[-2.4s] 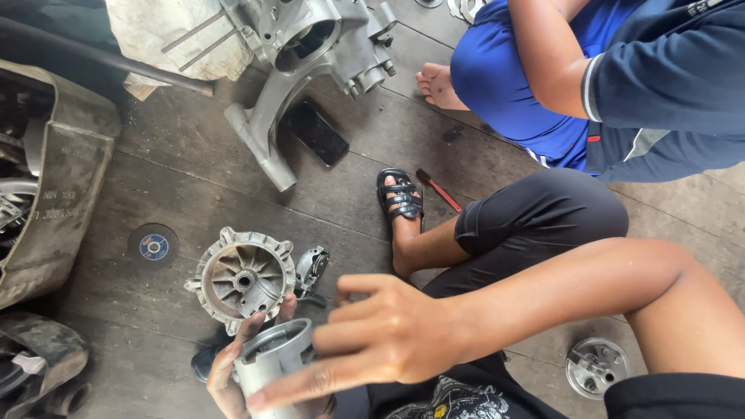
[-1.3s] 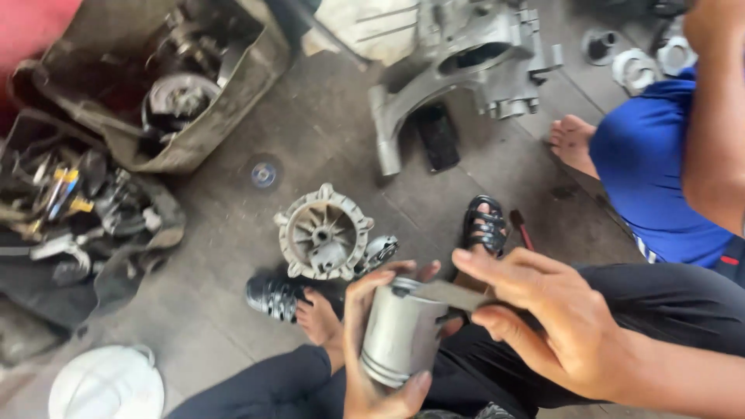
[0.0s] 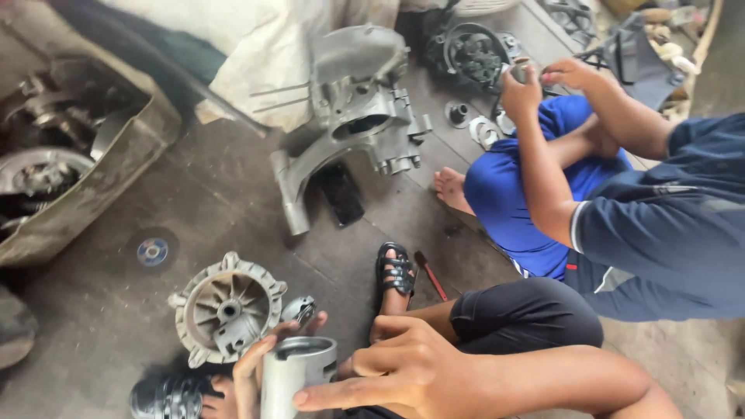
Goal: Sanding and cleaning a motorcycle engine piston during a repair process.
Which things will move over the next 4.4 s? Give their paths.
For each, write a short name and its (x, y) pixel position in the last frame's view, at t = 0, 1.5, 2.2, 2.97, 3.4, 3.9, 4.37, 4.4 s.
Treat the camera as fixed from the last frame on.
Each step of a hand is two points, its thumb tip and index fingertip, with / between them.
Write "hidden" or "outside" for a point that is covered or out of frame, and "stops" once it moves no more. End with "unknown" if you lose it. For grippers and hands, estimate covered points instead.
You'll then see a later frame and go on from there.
silver engine piston: (297, 382) (278, 393) (273, 394) (271, 392) (285, 398) (310, 396) stops
left hand: (326, 385)/(278, 348) (250, 359)/(268, 337) (245, 353)/(274, 335) (241, 355)/(270, 333) (291, 404)/(266, 345) outside/(291, 344) outside/(297, 337) outside/(297, 338)
right hand: (346, 389)/(306, 390) (352, 392)/(319, 397) (350, 404)/(323, 405) (347, 415)/(333, 414) (347, 393)/(310, 395) (349, 415)/(306, 416) (359, 381)/(322, 370) (358, 385)/(322, 375)

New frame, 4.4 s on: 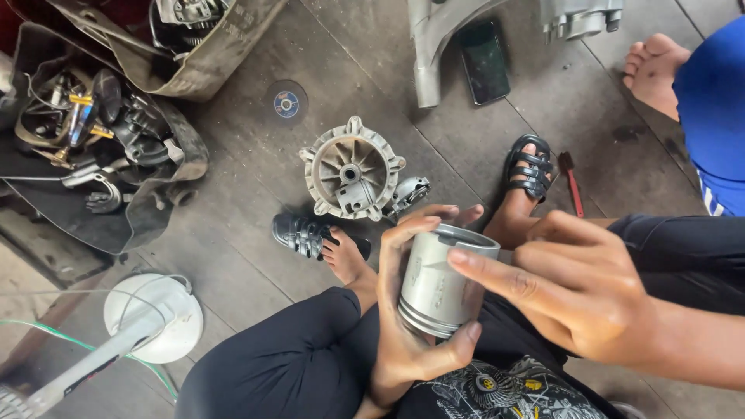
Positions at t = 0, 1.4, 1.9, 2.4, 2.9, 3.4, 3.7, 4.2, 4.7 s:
silver engine piston: (446, 282) (447, 279) (456, 298) outside outside outside outside hidden hidden
flat gray metal file: hidden hidden (609, 106) hidden (511, 212) (481, 179) (454, 150) (548, 107) (673, 50)
left hand: (475, 328)/(439, 218) (477, 321)/(441, 217) (488, 348)/(451, 233) outside/(403, 336) outside outside outside unknown
right hand: (490, 287)/(455, 264) (484, 286)/(453, 261) (661, 116)/(592, 70) unknown

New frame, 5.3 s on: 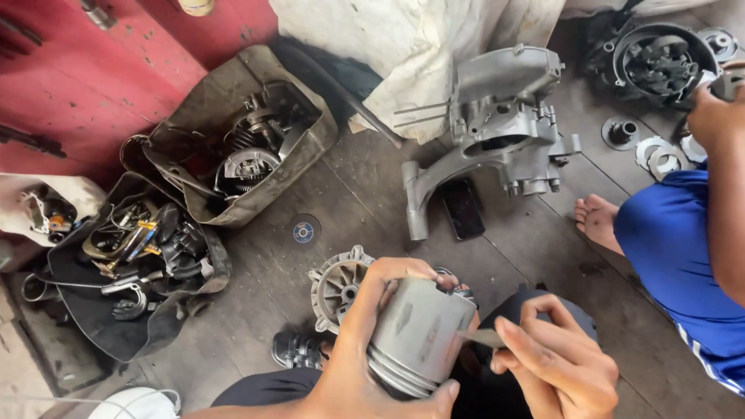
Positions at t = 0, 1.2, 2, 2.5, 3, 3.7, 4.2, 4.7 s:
silver engine piston: (420, 338) (394, 355) (339, 336) (338, 322) (361, 320) (362, 324) (367, 332) (347, 327)
flat gray metal file: (487, 338) (424, 328) hidden hidden hidden (406, 330) (380, 352) (386, 326)
left hand: (450, 385)/(432, 280) (423, 403)/(397, 288) (336, 344)/(336, 284) (317, 312)/(338, 287) (361, 333)/(363, 274) (358, 326)/(368, 273) (359, 321)/(372, 281) (346, 282)/(357, 268)
right hand: (498, 346)/(498, 324) (438, 355)/(428, 324) (408, 359)/(390, 341) (432, 356)/(406, 356) (434, 350)/(422, 326) (434, 347)/(424, 322) (415, 354)/(403, 342) (422, 339)/(406, 331)

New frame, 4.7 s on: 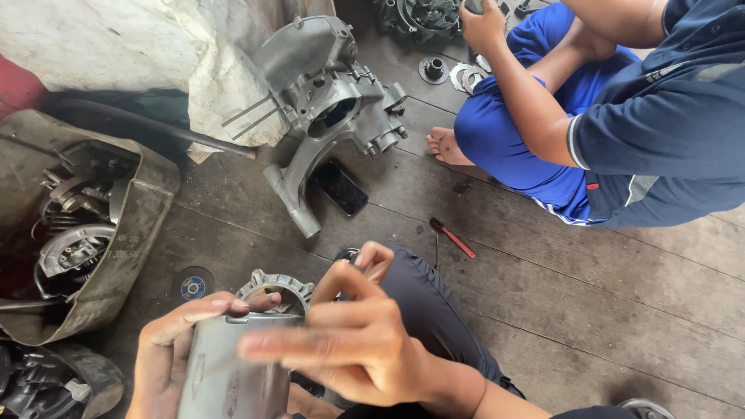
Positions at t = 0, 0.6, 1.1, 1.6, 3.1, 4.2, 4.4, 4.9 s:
silver engine piston: (236, 372) (235, 374) (234, 372) (233, 371) (256, 343) (241, 341) stops
flat gray metal file: (227, 360) (220, 369) (223, 360) (213, 387) (288, 307) (285, 299) (282, 303) (273, 319)
left hand: (217, 327)/(224, 307) (241, 384)/(218, 308) (265, 403)/(215, 310) (272, 389)/(217, 309) (307, 381)/(250, 280) (291, 383)/(240, 275) (293, 378)/(236, 273) (290, 376)/(235, 273)
right hand: (280, 350)/(247, 354) (270, 361)/(241, 360) (275, 357)/(244, 349) (272, 364)/(242, 360) (313, 320)/(285, 294) (305, 314)/(285, 288) (302, 317)/(281, 291) (299, 327)/(274, 307)

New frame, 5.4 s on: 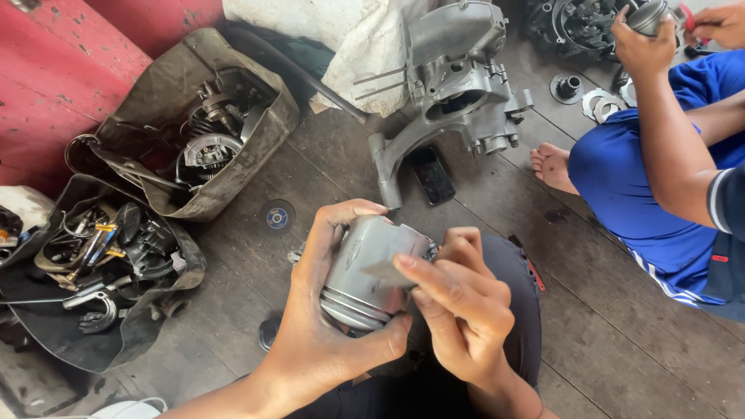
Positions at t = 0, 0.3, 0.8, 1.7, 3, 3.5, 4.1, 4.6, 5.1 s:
silver engine piston: (374, 274) (375, 277) (381, 278) (365, 306) (379, 272) (378, 274) (394, 292) stops
flat gray metal file: (389, 271) (409, 254) (410, 262) (383, 276) (419, 245) (409, 256) (443, 295) (471, 289) (466, 280)
left hand: (403, 326)/(381, 215) (408, 328)/(386, 218) (413, 329)/(387, 218) (408, 349)/(374, 237) (411, 322)/(391, 214) (411, 321)/(390, 221) (406, 355)/(414, 232) (409, 359)/(419, 235) (409, 354)/(415, 238)
right hand: (413, 284)/(399, 257) (419, 277)/(410, 244) (427, 274)/(417, 247) (411, 287)/(395, 266) (426, 276)/(420, 245) (423, 273)/(413, 252) (465, 309)/(450, 280) (481, 308)/(485, 276) (478, 299)/(473, 268)

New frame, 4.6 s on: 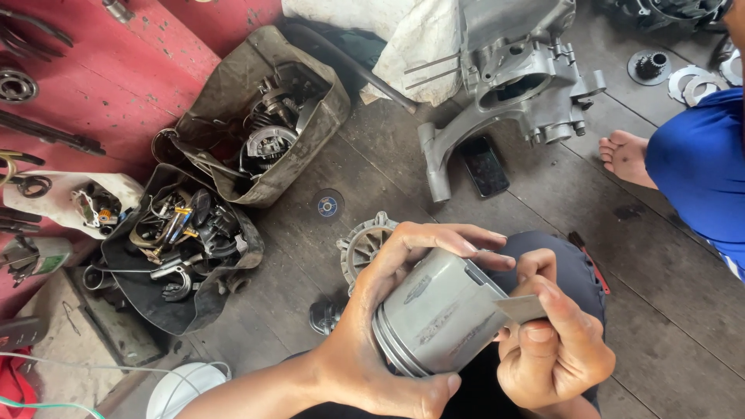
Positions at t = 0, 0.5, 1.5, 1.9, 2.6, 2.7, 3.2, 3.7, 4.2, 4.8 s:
silver engine piston: (440, 314) (437, 313) (428, 300) (428, 308) (425, 302) (420, 291) (420, 289) (430, 303) (424, 304) (426, 299)
flat gray metal file: (523, 307) (518, 296) (476, 267) (478, 281) (478, 275) (467, 259) (472, 244) (514, 275) (489, 280) (468, 301)
left hand: (446, 380)/(466, 250) (448, 374)/(461, 254) (451, 358)/(451, 245) (453, 366)/(456, 257) (452, 360)/(446, 247) (448, 349)/(438, 236) (447, 346)/(439, 233) (458, 364)/(457, 253) (456, 363)/(450, 254) (457, 360)/(445, 244)
right hand: (534, 329)/(540, 296) (531, 317)/(527, 284) (490, 286)/(482, 256) (495, 296)/(486, 264) (495, 290)/(484, 258) (488, 278)/(479, 246) (490, 267)/(483, 231) (538, 295)/(529, 258) (504, 301)/(494, 274) (488, 309)/(475, 291)

